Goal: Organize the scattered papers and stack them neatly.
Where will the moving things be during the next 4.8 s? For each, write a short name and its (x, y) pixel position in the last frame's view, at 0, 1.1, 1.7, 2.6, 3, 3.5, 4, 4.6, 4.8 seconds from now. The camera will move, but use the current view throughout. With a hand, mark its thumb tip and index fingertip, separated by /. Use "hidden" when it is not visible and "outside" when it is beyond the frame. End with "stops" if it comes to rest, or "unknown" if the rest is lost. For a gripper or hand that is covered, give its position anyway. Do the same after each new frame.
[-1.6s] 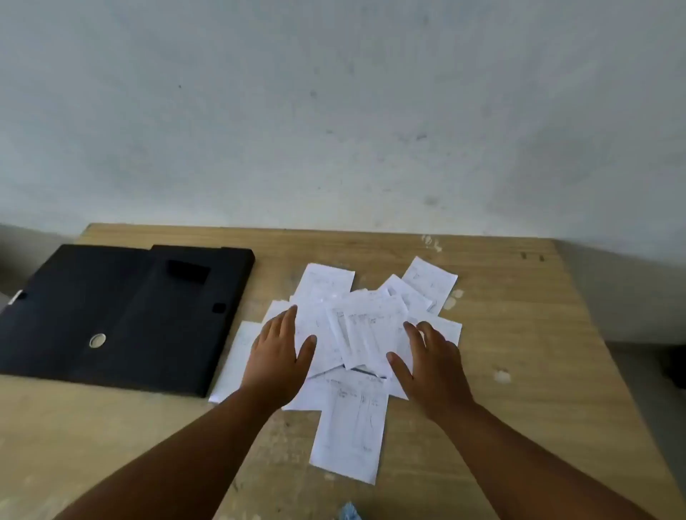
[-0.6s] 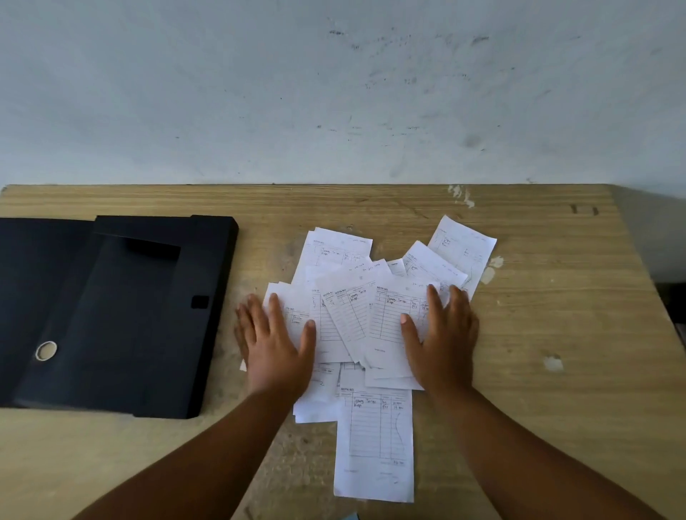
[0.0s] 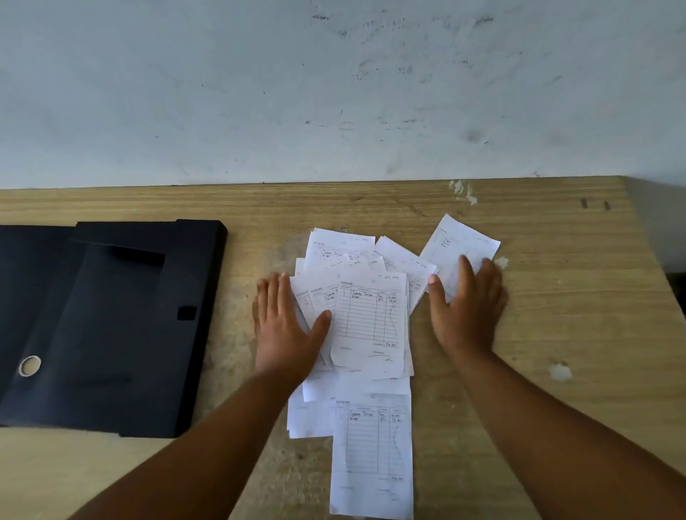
white paper receipts: (359, 327) (360, 335) (356, 324) (352, 339) (355, 349) (359, 342) (361, 339) (349, 329) (339, 327)
left hand: (326, 310)/(280, 274) (314, 314)/(290, 273) (339, 307)/(296, 270) (346, 330)/(311, 276) (360, 430)/(313, 331) (361, 403)/(324, 336) (367, 392)/(333, 336) (337, 348)/(297, 302) (335, 342)/(308, 297)
right hand: (434, 279)/(462, 261) (394, 295)/(406, 275) (408, 272)/(424, 256) (365, 291)/(381, 247) (366, 458)/(378, 355) (393, 405)/(408, 384) (420, 349)/(420, 358) (370, 306)/(403, 283) (354, 307)/(378, 278)

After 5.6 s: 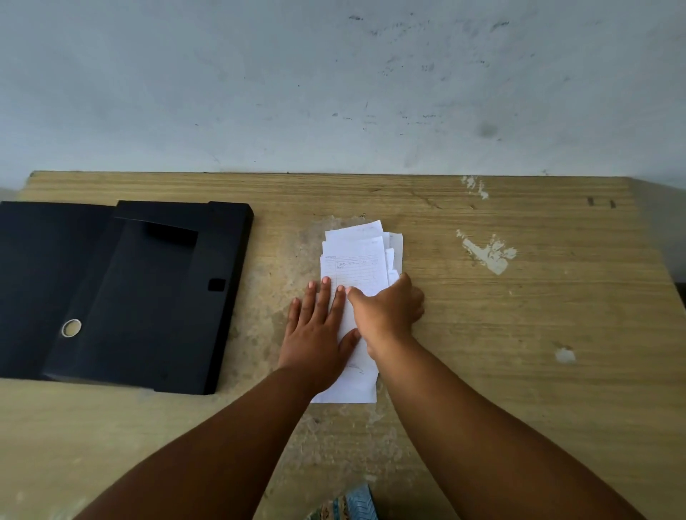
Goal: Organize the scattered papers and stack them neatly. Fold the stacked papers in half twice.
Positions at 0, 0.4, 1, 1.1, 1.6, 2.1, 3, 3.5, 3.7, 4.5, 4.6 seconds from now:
white paper receipts: (352, 306) (355, 308) (352, 310) (352, 310) (345, 312) (349, 311) (379, 284) (381, 298) (382, 301) (382, 309) (378, 312)
left hand: (356, 327)/(337, 282) (351, 327)/(336, 282) (339, 321)/(329, 280) (339, 322)/(328, 281) (319, 322)/(325, 290) (330, 325)/(324, 292) (362, 319)/(352, 283) (364, 312)/(353, 288) (359, 298)/(357, 281) (352, 253)/(361, 287) (337, 244)/(342, 303)
right hand: (348, 285)/(393, 278) (354, 281)/(380, 284) (350, 292)/(370, 288) (355, 295)/(368, 292) (342, 295)/(367, 286) (365, 302)/(381, 289) (403, 315)/(437, 285) (415, 312)/(417, 291) (428, 304)/(418, 289) (414, 277)/(399, 292) (412, 283)/(395, 299)

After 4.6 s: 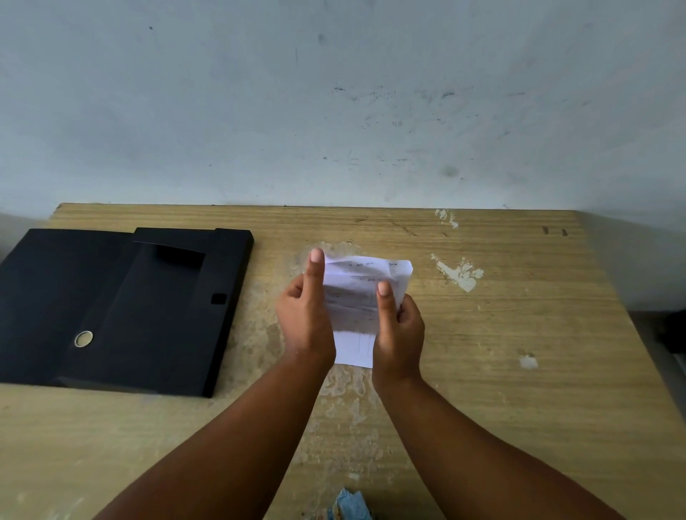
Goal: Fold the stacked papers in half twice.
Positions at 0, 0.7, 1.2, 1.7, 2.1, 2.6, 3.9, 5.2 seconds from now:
white paper receipts: (355, 308) (354, 318) (351, 327) (354, 330) (361, 323) (355, 314) (364, 322) (364, 314)
left hand: (321, 251)/(325, 301) (344, 268)/(337, 288) (324, 287)/(335, 309) (338, 328)/(336, 305) (347, 327)/(342, 305) (347, 310)/(303, 250) (324, 291)/(331, 308) (340, 325)/(329, 309)
right hand: (380, 281)/(372, 303) (389, 273)/(365, 301) (389, 291)/(367, 302) (371, 336)/(372, 316) (374, 335)/(380, 322) (385, 318)/(376, 310) (407, 302)/(395, 307) (396, 331)/(399, 316)

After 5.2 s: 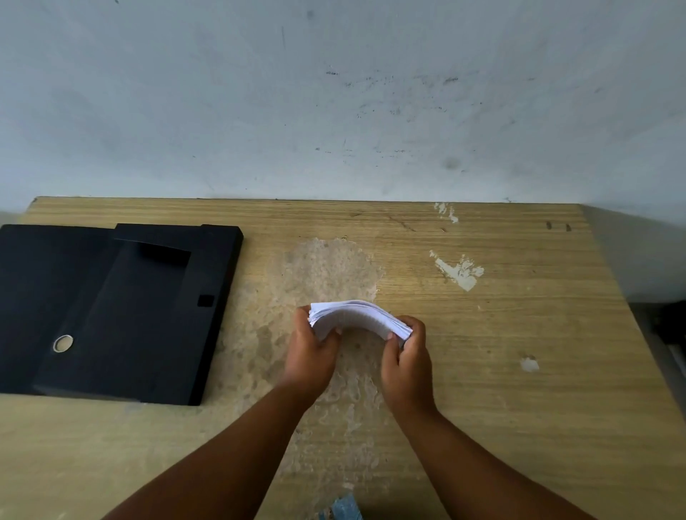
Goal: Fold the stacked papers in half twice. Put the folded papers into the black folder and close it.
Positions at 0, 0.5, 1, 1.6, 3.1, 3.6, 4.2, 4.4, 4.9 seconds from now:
white paper receipts: (359, 317) (353, 296) (361, 309) (364, 320) (76, 306) (146, 294) (178, 291) (179, 294) (186, 299)
black box folder: (101, 312) (101, 312) (101, 312) (101, 312) (101, 312) (101, 312) (111, 308) (118, 313) (155, 317)
left hand: (335, 329)/(323, 312) (335, 303)/(329, 289) (339, 306)/(344, 287) (342, 328)/(341, 313) (64, 308)/(68, 302) (134, 298)/(132, 290) (178, 295)/(185, 286) (168, 299)/(171, 285) outside
right hand: (393, 335)/(396, 319) (379, 326)/(378, 304) (377, 304)/(371, 292) (389, 339)/(392, 326) (127, 317)/(142, 317) (177, 337)/(210, 318) (196, 324)/(228, 308) (213, 327)/(241, 308) (82, 352)/(113, 322)

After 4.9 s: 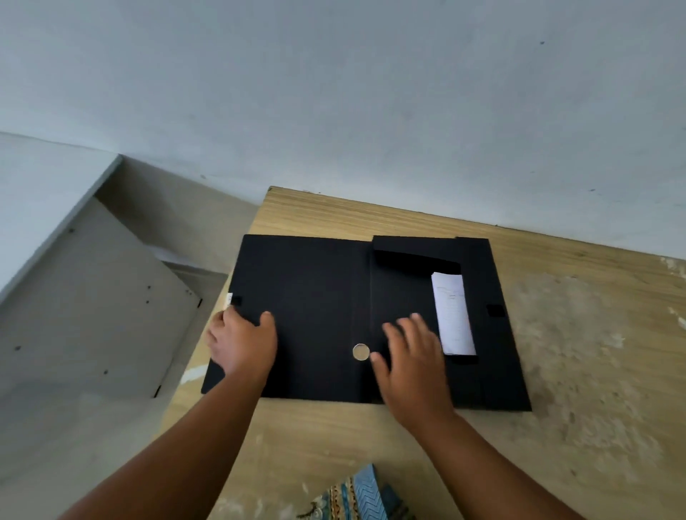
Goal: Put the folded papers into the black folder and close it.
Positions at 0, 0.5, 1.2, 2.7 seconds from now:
black box folder: (370, 319) (378, 316) (420, 318) (430, 299)
left hand: (264, 314)/(235, 312) (233, 336)/(214, 346) (306, 261)/(355, 273) (445, 336)/(445, 302)
right hand: (375, 350)/(388, 324) (276, 358)/(288, 331) (378, 276)/(345, 286) (478, 336)/(509, 308)

